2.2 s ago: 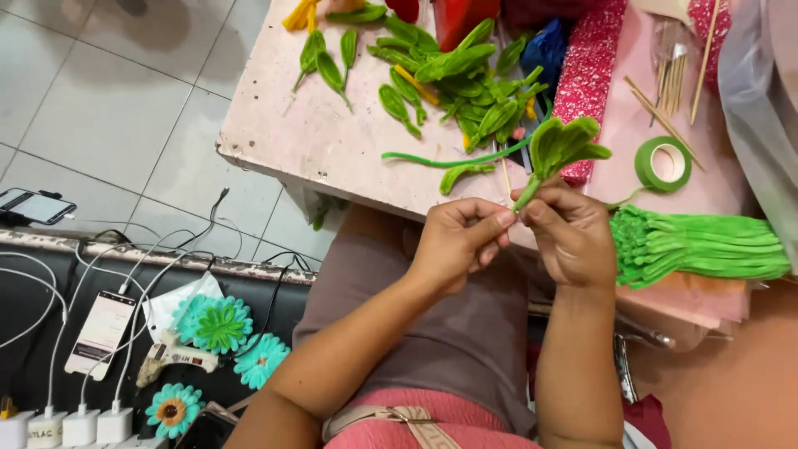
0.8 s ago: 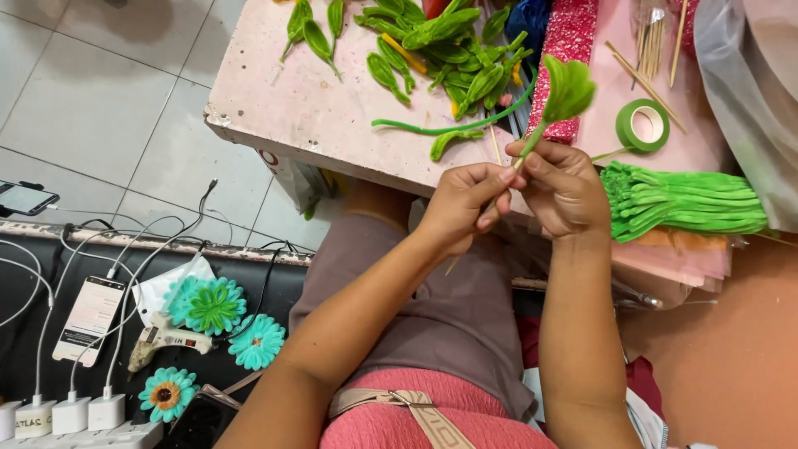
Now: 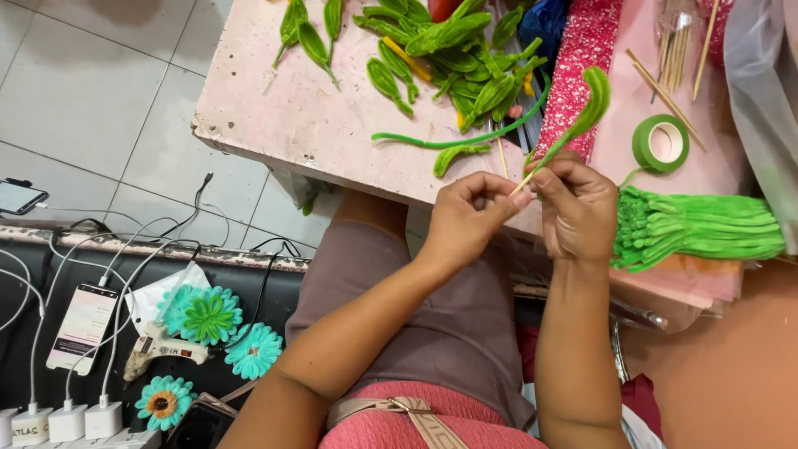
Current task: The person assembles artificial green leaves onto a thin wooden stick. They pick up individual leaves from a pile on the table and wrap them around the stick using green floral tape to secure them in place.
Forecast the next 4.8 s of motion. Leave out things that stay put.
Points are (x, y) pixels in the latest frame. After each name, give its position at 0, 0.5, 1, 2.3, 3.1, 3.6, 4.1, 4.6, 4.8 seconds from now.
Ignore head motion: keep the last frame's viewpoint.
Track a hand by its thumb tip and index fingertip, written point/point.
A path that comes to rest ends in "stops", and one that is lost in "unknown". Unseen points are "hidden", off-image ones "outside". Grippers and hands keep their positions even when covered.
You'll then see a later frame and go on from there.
wooden stick with green leaf sprig: (561, 142) (572, 139) (573, 141) (566, 140) (520, 168) (503, 185) (502, 195) (501, 192) (508, 184)
strip of green floral tape: hidden hidden hidden (535, 217) (564, 185) (548, 199) (546, 208) (547, 205) (550, 200)
left hand: (524, 197)/(516, 193) (527, 184)/(533, 190) (532, 185)/(531, 195) (534, 160)/(514, 159) (506, 208)/(499, 188) (523, 137)/(523, 117) (516, 115)/(512, 102) (502, 157)/(489, 141) (492, 170)/(484, 164)
right hand: (541, 171)/(539, 172) (543, 175)/(544, 172) (548, 177)/(537, 172) (543, 163)/(542, 164) (520, 170)/(530, 172) (503, 189)/(505, 178) (497, 198)/(500, 187) (495, 201)/(502, 183) (510, 190)/(511, 177)

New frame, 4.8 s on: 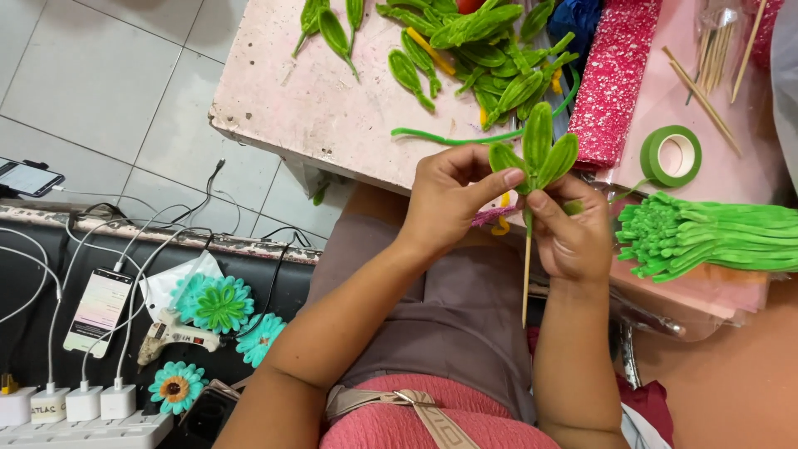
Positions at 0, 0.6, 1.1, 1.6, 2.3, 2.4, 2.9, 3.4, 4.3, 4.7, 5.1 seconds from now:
wooden stick with green leaf sprig: (530, 190) (510, 189) (510, 172) (547, 162) (520, 176) (518, 176) (523, 180) (515, 172) (510, 157) (493, 144) (497, 141)
green pipe-cleaner leaf: (335, 35) (335, 35) (335, 35) (332, 35) (498, 164) (498, 166) (498, 162) (490, 154) (493, 145) (474, 127) (480, 128)
strip of green floral tape: (572, 207) (553, 207) (552, 203) (578, 198) (553, 200) (554, 200) (558, 197) (552, 203) (539, 207) (535, 205) (531, 204)
left hand: (515, 176)/(507, 169) (511, 186)/(503, 188) (517, 198)/(503, 167) (357, 63)/(332, 67) (502, 201)/(495, 191) (498, 200)/(490, 190) (497, 200)/(492, 193) (495, 192)/(488, 183) (488, 184)/(482, 178) (474, 167)/(472, 166) (478, 167)/(475, 165)
right hand: (531, 195)/(533, 182) (511, 203)/(513, 189) (510, 191)/(511, 183) (538, 178)/(543, 172) (504, 191)/(513, 189) (503, 191)/(512, 187) (499, 190)/(514, 191) (507, 185)/(508, 183) (492, 187)/(496, 183) (492, 207)/(532, 166) (515, 188)/(513, 169)

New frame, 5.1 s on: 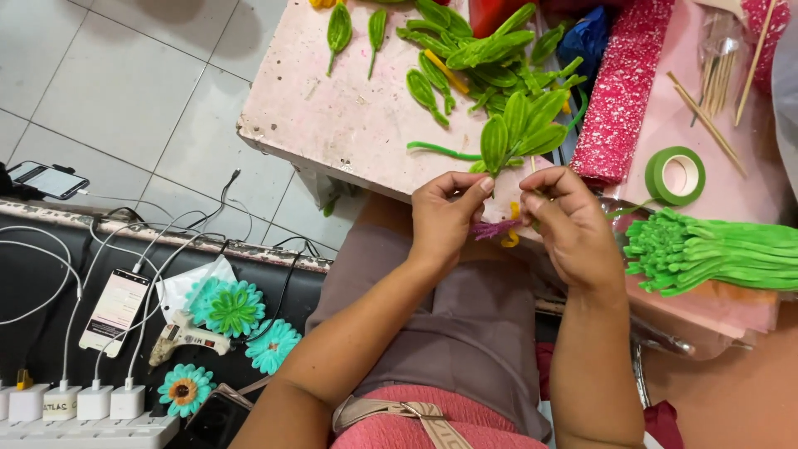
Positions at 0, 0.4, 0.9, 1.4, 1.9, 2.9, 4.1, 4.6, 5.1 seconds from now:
wooden stick with green leaf sprig: (509, 157) (514, 152) (542, 156) (541, 144) (531, 158) (523, 140) (539, 153) (540, 154) (550, 162)
green pipe-cleaner leaf: (494, 143) (498, 138) (519, 144) (520, 128) (511, 145) (503, 123) (525, 138) (527, 137) (549, 148)
strip of green floral tape: (541, 217) (536, 214) (540, 185) (526, 207) (546, 184) (540, 187) (520, 189) (517, 179) hidden
left hand: (490, 181)/(487, 179) (495, 179)/(492, 178) (520, 183)/(517, 179) (520, 172)/(517, 169) (515, 191)/(513, 186) (503, 168)/(500, 163) (513, 179)/(509, 174) (511, 178)/(507, 172) (517, 187)/(520, 181)
right hand: (526, 201)/(524, 183) (554, 183)/(557, 146) (566, 218)/(589, 140) (594, 183)/(581, 142) (604, 223)/(635, 143) (558, 182)/(556, 177) (526, 184)/(542, 172) (525, 178)/(536, 170) (531, 180)/(536, 183)

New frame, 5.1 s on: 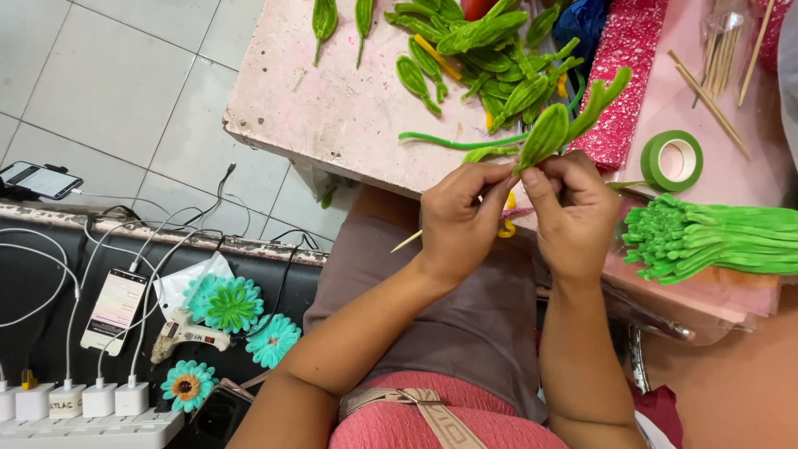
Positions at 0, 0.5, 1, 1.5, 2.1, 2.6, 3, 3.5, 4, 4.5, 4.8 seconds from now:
wooden stick with green leaf sprig: (546, 150) (550, 157) (554, 152) (567, 176) (588, 199) (596, 163) (606, 191) (594, 178) (617, 156) (623, 180) (610, 154)
green pipe-cleaner leaf: (544, 136) (561, 147) (548, 132) (555, 153) (579, 173) (620, 161) (635, 164) (595, 157) (627, 151) (665, 145) (619, 117)
strip of green floral tape: hidden hidden hidden hidden hidden hidden (573, 230) (576, 230) (580, 230) (584, 231) (577, 213)
left hand: (512, 177)/(514, 171) (510, 178)/(510, 186) (513, 175)/(519, 161) (532, 204)/(534, 187) (555, 227)/(549, 217) (564, 200)/(565, 191) (568, 214)/(573, 223) (559, 203)/(565, 225) (566, 195)/(570, 182) (575, 210)/(584, 221) (570, 194)/(566, 196)
right hand: (527, 169)/(532, 172) (527, 172)/(534, 179) (531, 170)/(531, 179) (543, 191)/(548, 200) (560, 209)/(565, 197) (575, 183)/(583, 176) (582, 209)/(572, 193) (575, 200)/(566, 198) (589, 173)/(591, 175) (600, 205)/(585, 197) (593, 178)/(589, 182)

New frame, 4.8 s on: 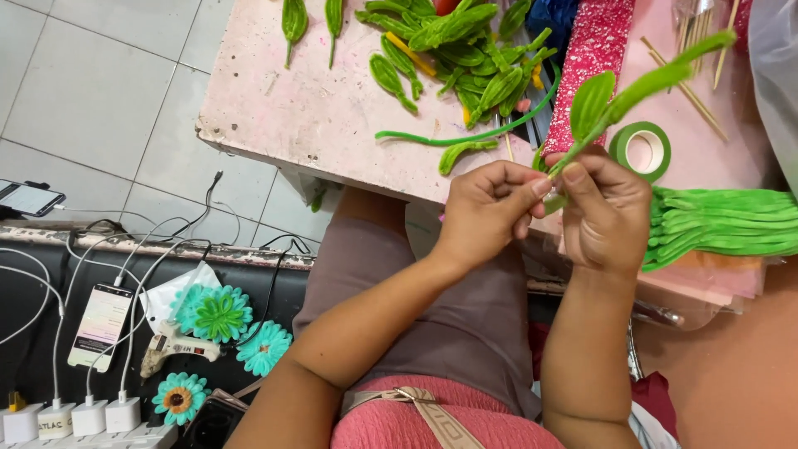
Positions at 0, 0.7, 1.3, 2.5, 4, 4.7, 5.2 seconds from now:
wooden stick with green leaf sprig: (583, 142) (585, 147) (591, 152) (581, 128) (593, 166) (566, 156) (544, 153)
green pipe-cleaner leaf: (591, 105) (619, 103) (618, 120) hidden (606, 162) (542, 135) (518, 140)
strip of green floral tape: (555, 203) (552, 204) (549, 204) (548, 218) (563, 228) (576, 198) (564, 196)
left hand: (546, 185)/(543, 187) (538, 187)/(541, 187) (539, 198)/(539, 191) (553, 188)/(545, 181) (563, 203)/(537, 164) (550, 161)/(545, 164) (546, 166)/(533, 157)
right hand: (569, 167)/(565, 171) (563, 171)/(556, 168) (552, 180)/(546, 178) (548, 165)/(545, 172) (559, 169)/(565, 172) (534, 166)/(533, 186) (521, 164)/(521, 180)

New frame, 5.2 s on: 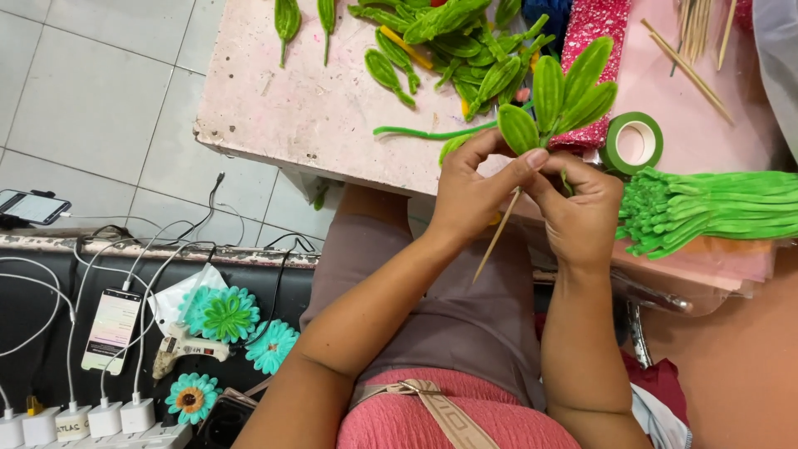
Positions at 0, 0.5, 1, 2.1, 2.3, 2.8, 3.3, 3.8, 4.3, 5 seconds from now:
wooden stick with green leaf sprig: (544, 142) (438, 126) (286, 21) (479, 129) (493, 129) (506, 142) (505, 145) (499, 138) (506, 146) (490, 130)
green pipe-cleaner leaf: (517, 130) (411, 129) hidden (461, 115) (471, 112) (490, 122) (490, 125) (487, 131) (491, 127) (471, 104)
green pipe-cleaner leaf: (327, 14) (327, 14) (327, 14) (547, 132) (535, 138) (533, 149) (539, 148) (543, 147) (544, 151) (522, 120)
strip of green floral tape: (566, 185) (517, 191) (488, 162) (558, 157) (549, 158) (546, 169) (551, 175) (554, 176) (553, 179) (538, 196)
left hand: (546, 155)/(533, 147) (451, 143)/(451, 134) (317, 51)/(309, 49) (469, 149)/(477, 140) (481, 152)/(495, 142) (499, 164)/(488, 177) (492, 169)/(490, 184) (490, 167)/(498, 145) (492, 169)/(496, 174) (484, 147)/(497, 157)
right hand: (521, 154)/(521, 170) (468, 191)/(475, 147) (448, 161)/(449, 140) (524, 134)/(543, 132) (513, 141)/(528, 141) (514, 153)/(524, 157) (522, 152)/(537, 160) (526, 150)/(539, 164) (522, 149)/(534, 166) (582, 133)/(561, 129)

